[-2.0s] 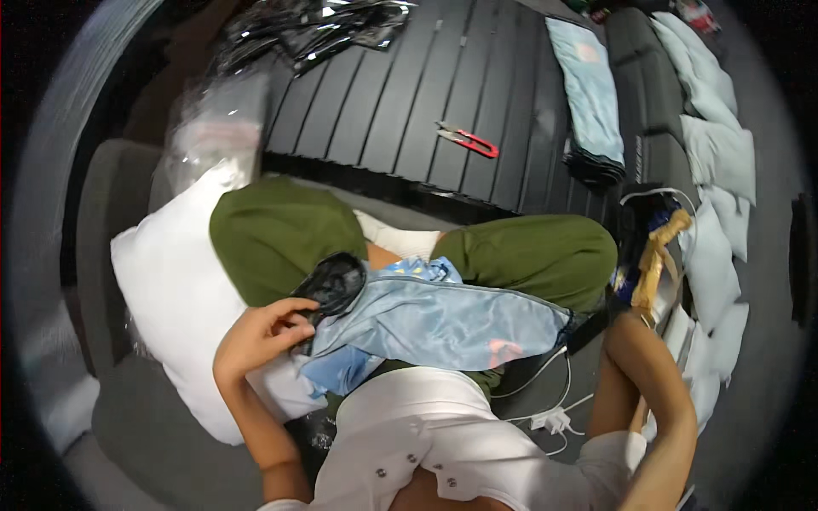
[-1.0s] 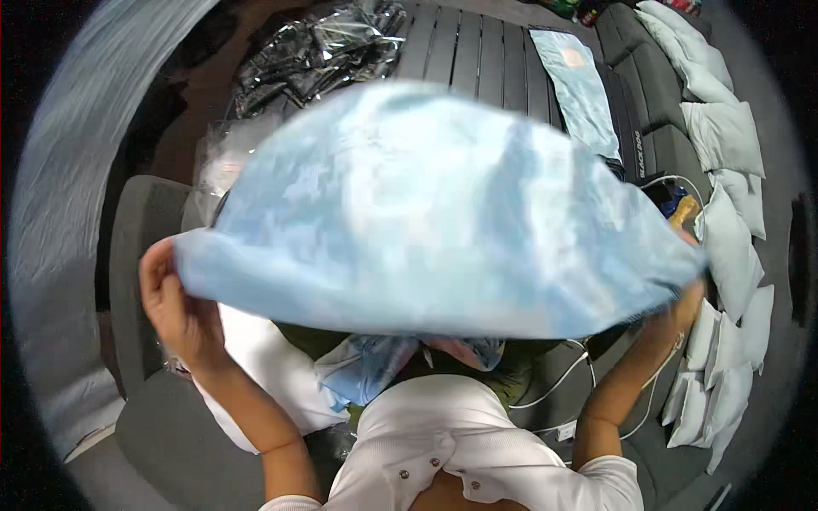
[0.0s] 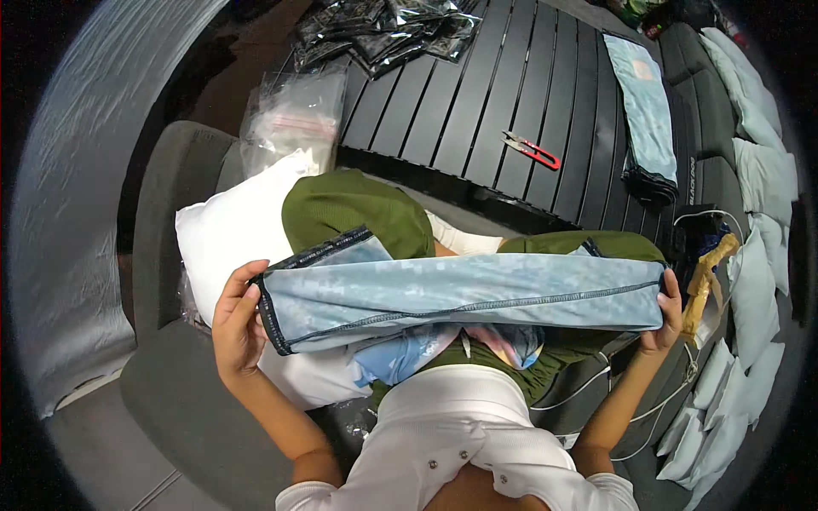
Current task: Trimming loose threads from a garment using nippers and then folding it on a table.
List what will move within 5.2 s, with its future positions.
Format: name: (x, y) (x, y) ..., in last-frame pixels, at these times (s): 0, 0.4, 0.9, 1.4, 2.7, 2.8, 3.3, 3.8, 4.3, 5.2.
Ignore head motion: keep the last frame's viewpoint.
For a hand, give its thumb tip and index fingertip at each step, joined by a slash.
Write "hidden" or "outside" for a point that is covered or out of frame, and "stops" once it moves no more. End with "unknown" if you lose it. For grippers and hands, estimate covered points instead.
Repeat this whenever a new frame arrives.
light blue tie-dye garment with black trim: (460, 294) (475, 294) (513, 311) (535, 299) (520, 299) (524, 300) (506, 312) stops
red thread nippers: (532, 151) (532, 151) (532, 151) (532, 151) (532, 151) (532, 151) (530, 151) (554, 165) (572, 305) (569, 317)
left hand: (253, 287)/(260, 263) (283, 282)/(289, 259) (356, 277)/(350, 248) (397, 293)/(409, 271) (410, 304)/(423, 292) (422, 327)/(445, 304) (466, 325)/(465, 285) (461, 322)/(469, 287) (486, 307)/(487, 283) (467, 310)/(473, 287)
right hand: (658, 302)/(662, 270) (656, 305)/(655, 270) (670, 314)/(675, 295) (417, 349)/(439, 316) (401, 321)/(421, 315) (392, 335)/(414, 328) (525, 168)/(539, 149) (555, 184)/(558, 180) (565, 319)/(580, 311) (555, 332)/(582, 320)

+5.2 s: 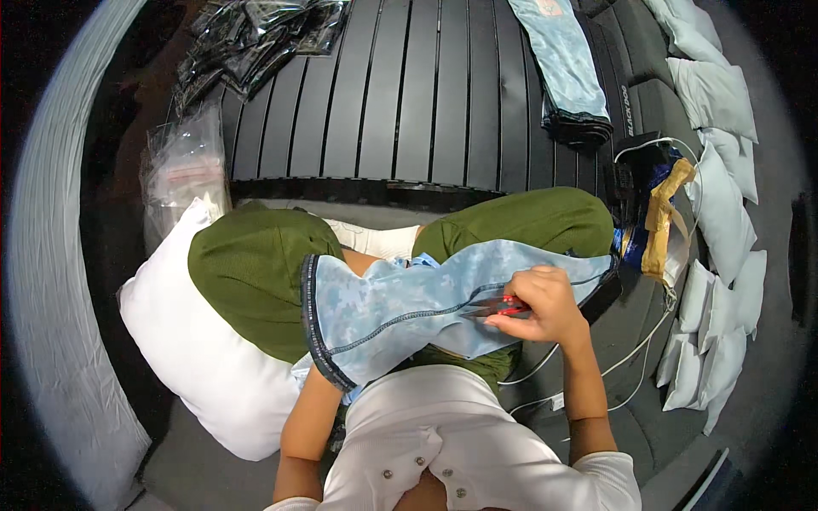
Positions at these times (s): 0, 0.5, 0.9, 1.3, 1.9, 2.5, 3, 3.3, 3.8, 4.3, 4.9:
light blue tie-dye garment with black trim: (437, 309) (436, 309) (435, 309) (435, 309) (435, 306) (441, 301) (441, 291) stops
red thread nippers: (501, 305) (497, 300) (492, 305) (491, 307) (489, 309) (503, 311) (491, 308) (484, 302) (466, 311) (474, 317) (462, 314)
left hand: (393, 318)/(395, 291) (377, 315)/(385, 295) (370, 317)/(381, 298) (373, 318)/(381, 299) (379, 316)/(383, 295) (384, 321)/(374, 293) (401, 319)/(391, 280) (289, 320)/(360, 275) (430, 303)/(422, 275) (411, 297)/(403, 271) (412, 291)/(399, 266)
right hand: (491, 322)/(520, 302) (488, 315)/(514, 295) (483, 325)/(504, 300) (481, 325)/(502, 300) (479, 325)/(503, 302) (479, 325)/(506, 303) (469, 324)/(503, 305) (465, 318)/(498, 300) (451, 324)/(485, 309) (457, 334)/(488, 313) (454, 326)/(485, 312)

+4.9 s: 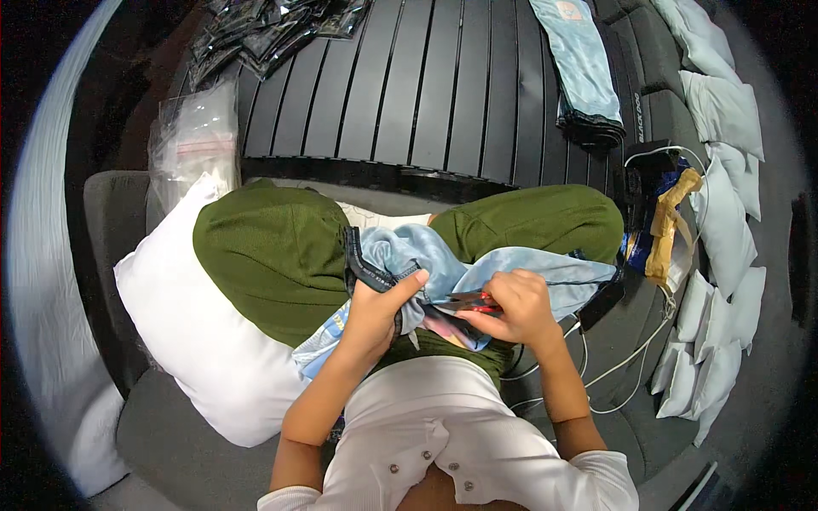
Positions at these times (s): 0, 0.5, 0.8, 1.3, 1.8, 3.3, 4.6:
light blue tie-dye garment with black trim: (454, 273) (454, 275) (455, 270) (423, 261) (421, 266) (434, 267) (432, 264)
red thread nippers: (476, 301) (499, 307) (496, 305) (492, 301) (487, 297) (500, 298) (473, 311)
left hand: (425, 276)/(412, 251) (431, 289)/(417, 257) (436, 286)/(424, 256) (417, 279)/(401, 249) (429, 290)/(414, 255) (435, 297)/(424, 259) (446, 292)/(434, 271)
right hand: (464, 316)/(496, 302) (465, 323)/(498, 296) (455, 308)/(485, 312) (429, 317)/(457, 314) (439, 300)/(469, 303) (454, 304)/(487, 299) (454, 301)/(474, 306)

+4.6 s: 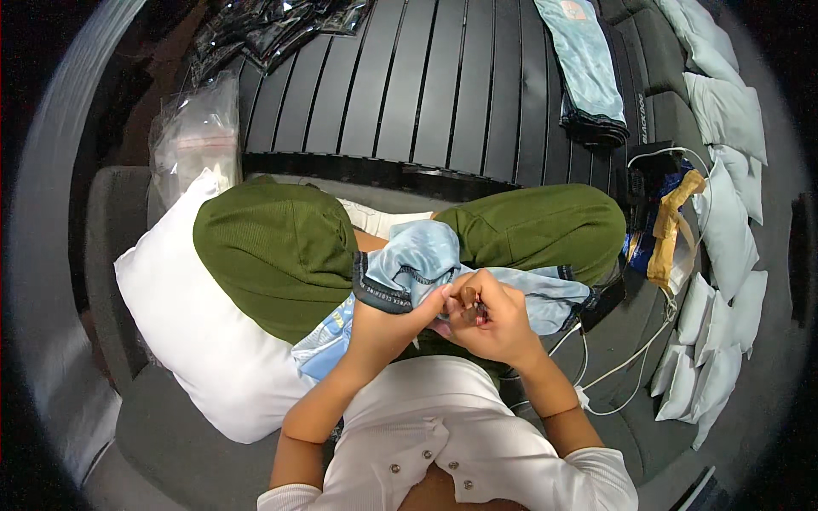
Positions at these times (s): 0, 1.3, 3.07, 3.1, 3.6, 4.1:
light blue tie-dye garment with black trim: (432, 262) (437, 280) (312, 290) (312, 288) (305, 289) (302, 294)
red thread nippers: (473, 310) (603, 305) (510, 272) (511, 269) (504, 233) hidden
left hand: (445, 290)/(435, 269) (368, 263)/(359, 239) (438, 291)/(427, 303) (436, 294)/(421, 308) (413, 284)/(422, 287) (407, 282)/(413, 278)
right hand: (454, 299)/(474, 305) (584, 300)/(606, 306) (462, 320)/(505, 295) (462, 317)/(505, 291) (465, 243)/(487, 247) (465, 302)/(478, 279)

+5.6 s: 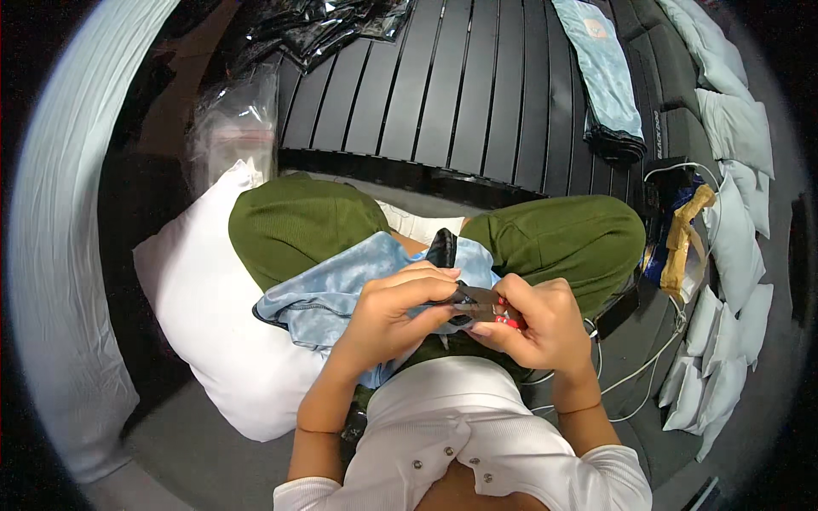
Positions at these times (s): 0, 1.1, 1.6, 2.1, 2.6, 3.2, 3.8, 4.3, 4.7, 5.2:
red thread nippers: (493, 308) (500, 317) (499, 317) (525, 299) (516, 292) (506, 294) (503, 291) (509, 291) (502, 293) (531, 274)
left hand: (447, 309)/(451, 295) (459, 333)/(457, 313) (461, 338)/(459, 320) (460, 313)/(455, 297) (453, 288)/(452, 280) (458, 300)/(460, 287) (461, 300)/(462, 286) (459, 292)/(449, 288) (458, 297)/(452, 290) (455, 298)/(447, 282)
right hand: (476, 328)/(506, 307) (488, 339)/(518, 314) (494, 344)/(523, 314) (501, 324)/(532, 298) (497, 314)/(526, 293) (493, 309)/(520, 298) (491, 309)/(521, 293) (493, 311)/(519, 291) (486, 311)/(516, 296) (511, 284)/(528, 268)

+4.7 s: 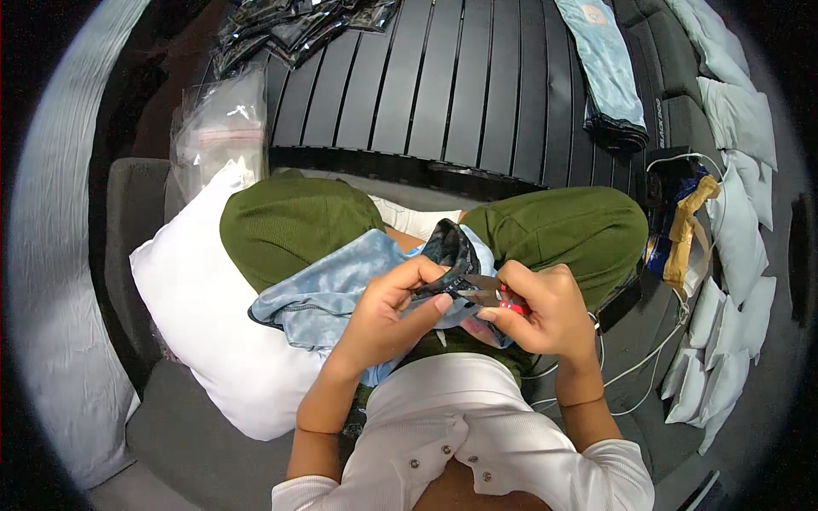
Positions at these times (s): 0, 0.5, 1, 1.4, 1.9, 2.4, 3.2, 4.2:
red thread nippers: (498, 294) (528, 275) (489, 291) (485, 286) (483, 279) (495, 284) (490, 289) (486, 275)
left hand: (451, 300)/(445, 293) (449, 301)/(440, 284) (451, 290)/(450, 248) (453, 291)/(439, 227) (452, 292)/(428, 222) (448, 287)/(419, 215) (449, 291)/(422, 216) (439, 282)/(440, 231)
right hand: (482, 313)/(513, 297) (507, 286)/(526, 267) (474, 308)/(488, 290) (468, 299)/(485, 286) (473, 292)/(488, 287) (477, 292)/(498, 285) (469, 299)/(492, 290) (466, 290)/(489, 283)

